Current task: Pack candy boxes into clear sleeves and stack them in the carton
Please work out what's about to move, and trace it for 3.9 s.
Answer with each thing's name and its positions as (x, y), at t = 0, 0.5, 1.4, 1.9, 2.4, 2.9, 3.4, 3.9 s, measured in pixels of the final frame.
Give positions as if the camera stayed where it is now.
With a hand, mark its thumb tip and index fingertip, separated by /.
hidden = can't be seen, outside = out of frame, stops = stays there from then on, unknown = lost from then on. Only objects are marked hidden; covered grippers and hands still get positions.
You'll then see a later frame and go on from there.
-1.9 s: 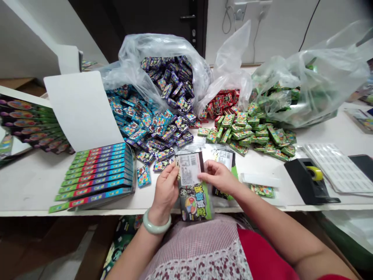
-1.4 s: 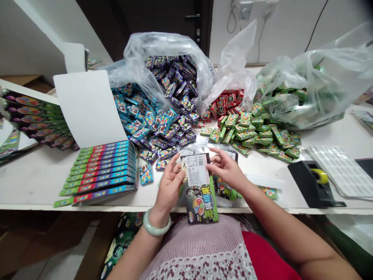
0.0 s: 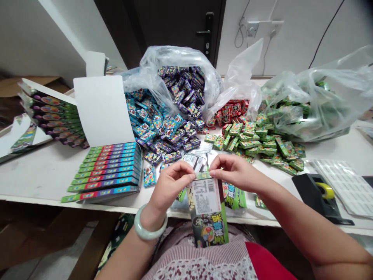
black and green candy carton: (208, 211) (211, 212) (208, 199) (212, 198) (211, 197) (214, 200) (223, 205) (214, 206)
left hand: (197, 175)/(192, 177) (197, 182)/(197, 181) (195, 173)/(195, 168) (201, 168)/(200, 167) (200, 170)/(197, 166) (202, 171)/(199, 168) (211, 175)/(212, 175) (207, 175)/(207, 178)
right hand: (210, 174)/(212, 176) (216, 181)/(215, 179) (265, 187)/(263, 185) (266, 176)/(263, 173) (258, 171)/(252, 167) (256, 168)/(256, 168) (243, 165)/(243, 166) (211, 171)/(213, 173)

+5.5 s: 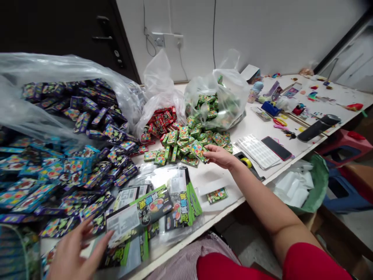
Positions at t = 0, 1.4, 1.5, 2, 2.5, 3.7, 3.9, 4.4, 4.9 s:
black and green candy carton: (140, 215) (137, 219) (137, 220) (136, 219) (121, 222) (117, 231) (129, 227) (136, 228) (121, 237)
small green candy box: (201, 153) (169, 189) (165, 194) (157, 208) hidden hidden hidden hidden hidden
small red candy box: hidden hidden hidden hidden hidden (177, 191) (179, 191) (160, 210) hidden
left hand: (112, 231)/(98, 216) (136, 243)/(124, 206) (136, 243)/(125, 206) (133, 245)/(120, 210) (117, 244)/(99, 214) (121, 251)/(105, 219) (128, 249)/(116, 215) (133, 253)/(123, 216) (125, 260)/(106, 224)
right hand: (202, 154)/(202, 152) (176, 201)/(160, 181) (175, 205)/(154, 189) (154, 215)/(144, 194) (146, 137)/(147, 129) (180, 198)/(169, 178) (185, 201)/(170, 184) (167, 225)/(145, 205) (132, 208)/(125, 203)

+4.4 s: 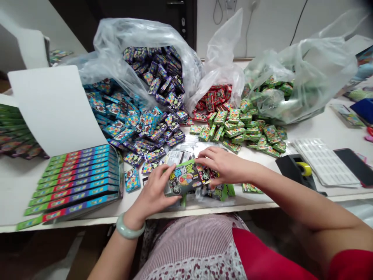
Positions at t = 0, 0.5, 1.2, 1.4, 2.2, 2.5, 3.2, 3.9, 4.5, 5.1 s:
black and green candy carton: (183, 178) (174, 179) (160, 174) (167, 173) (169, 179) (153, 187) (145, 190) (175, 175) (188, 176) (190, 185)
small purple candy box: hidden hidden (183, 137) (193, 145) hidden hidden hidden hidden hidden hidden
small blue candy box: hidden hidden hidden hidden hidden hidden (150, 139) (216, 166) (209, 169) hidden
left hand: (178, 194)/(177, 165) (172, 195)/(165, 166) (160, 189)/(149, 164) (167, 190)/(157, 163) (170, 197)/(157, 168) (155, 211)/(136, 177) (146, 207)/(128, 181) (174, 190)/(169, 163) (185, 194)/(182, 163) (184, 178)/(178, 162)
right hand: (208, 186)/(194, 163) (185, 162)/(179, 157) (188, 140)/(186, 130) (198, 153)/(194, 132) (180, 170)/(179, 176) (129, 143)/(126, 142) (149, 138)/(153, 143) (220, 177)/(211, 154) (216, 180)/(197, 159) (200, 168)/(191, 159)

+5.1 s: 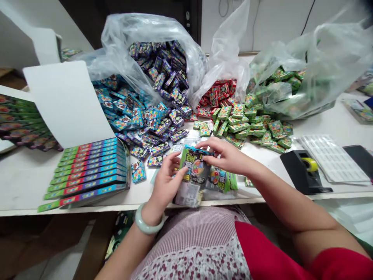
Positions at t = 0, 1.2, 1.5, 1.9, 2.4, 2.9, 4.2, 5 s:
black and green candy carton: (193, 176) (191, 194) (189, 194) (187, 194) (188, 194) (190, 192) (193, 184) (197, 185)
left hand: (187, 169)/(182, 154) (174, 169)/(176, 168) (177, 174)/(179, 174) (175, 173)/(176, 176) (176, 174)/(176, 171) (177, 172)/(178, 168) (181, 165)/(179, 160) (185, 165)/(183, 162)
right hand: (203, 159)/(195, 150) (198, 164)/(198, 162) (194, 175)/(198, 173) (190, 171)/(194, 173) (193, 172)/(189, 170) (194, 167)/(190, 167) (246, 153)/(243, 153) (245, 147)/(243, 149)

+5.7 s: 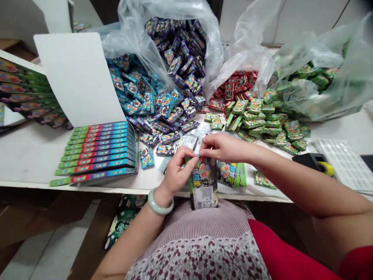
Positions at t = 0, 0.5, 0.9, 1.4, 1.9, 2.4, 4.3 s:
black and green candy carton: (204, 183) (203, 184) (167, 191) (59, 147) (1, 166) (20, 160) hidden
left hand: (197, 159)/(196, 159) (200, 162)/(193, 155) (154, 207)/(150, 190) (63, 186)/(65, 173) (70, 175)/(74, 172) (67, 180)/(72, 176) (175, 165)/(176, 152)
right hand: (201, 153)/(203, 157) (198, 158)/(199, 158) (192, 142)/(190, 152) (84, 147)/(66, 130) (47, 159)/(2, 152) (54, 154)/(14, 148) (264, 144)/(259, 142)

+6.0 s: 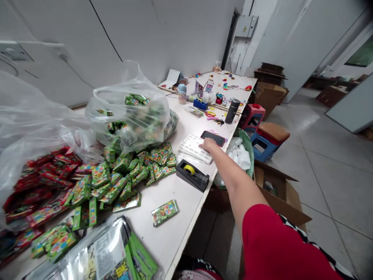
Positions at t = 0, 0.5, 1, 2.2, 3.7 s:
white sticker sheet: (195, 148) (196, 148) (151, 180) outside outside
right hand: (200, 143)/(204, 140) (202, 141)/(204, 139) (174, 171)/(172, 166) (122, 266)/(126, 260) (118, 267)/(116, 272)

